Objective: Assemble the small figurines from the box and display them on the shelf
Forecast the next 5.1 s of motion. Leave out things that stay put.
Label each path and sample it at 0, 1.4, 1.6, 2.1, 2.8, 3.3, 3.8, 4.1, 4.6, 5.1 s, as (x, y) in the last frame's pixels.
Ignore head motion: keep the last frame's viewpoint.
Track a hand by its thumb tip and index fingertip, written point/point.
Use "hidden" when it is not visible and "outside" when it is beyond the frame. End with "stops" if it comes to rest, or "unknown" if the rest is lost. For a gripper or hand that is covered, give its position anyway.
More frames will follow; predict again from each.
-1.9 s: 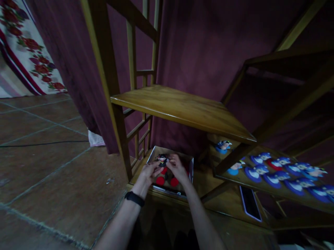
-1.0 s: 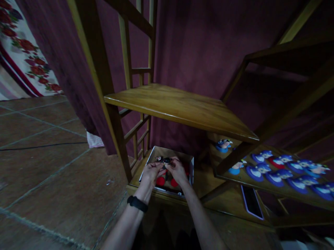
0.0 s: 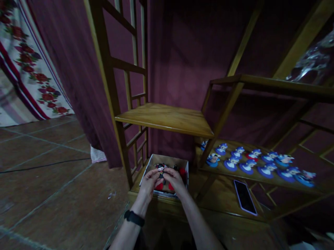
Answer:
small black-haired figurine with dark base: (161, 171) (183, 228) (189, 215) (181, 194) (167, 182) (163, 183) (168, 180) (172, 185) (175, 187) (180, 189)
left hand: (160, 174)/(159, 171) (190, 244)/(179, 231) (192, 228)/(185, 218) (187, 217)/(178, 197) (172, 203)/(165, 186) (164, 200)/(162, 178) (171, 200)/(166, 173) (169, 203)/(173, 186) (171, 205)/(173, 195) (166, 212)/(179, 192)
right hand: (164, 174)/(162, 171) (188, 239)/(186, 231) (198, 224)/(193, 217) (186, 209)/(184, 199) (176, 195)/(174, 186) (169, 199)/(172, 177) (178, 198)/(177, 177) (176, 202)/(174, 183) (174, 203)/(178, 193) (178, 199)/(179, 188)

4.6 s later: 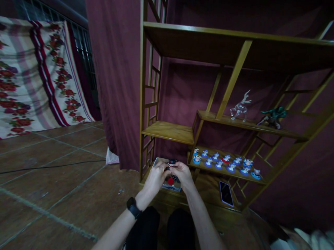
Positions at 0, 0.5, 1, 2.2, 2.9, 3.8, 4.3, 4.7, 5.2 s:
small black-haired figurine with dark base: (172, 165) (174, 168) (171, 180) (168, 193) stops
left hand: (170, 171)/(171, 169) (168, 177)/(174, 170) (170, 189)/(172, 186) (166, 196)/(165, 193) (167, 196)/(166, 193) (167, 192)/(167, 192) stops
right hand: (171, 168)/(173, 167) (173, 171)/(174, 169) (171, 185)/(172, 184) (172, 194)/(172, 191) stops

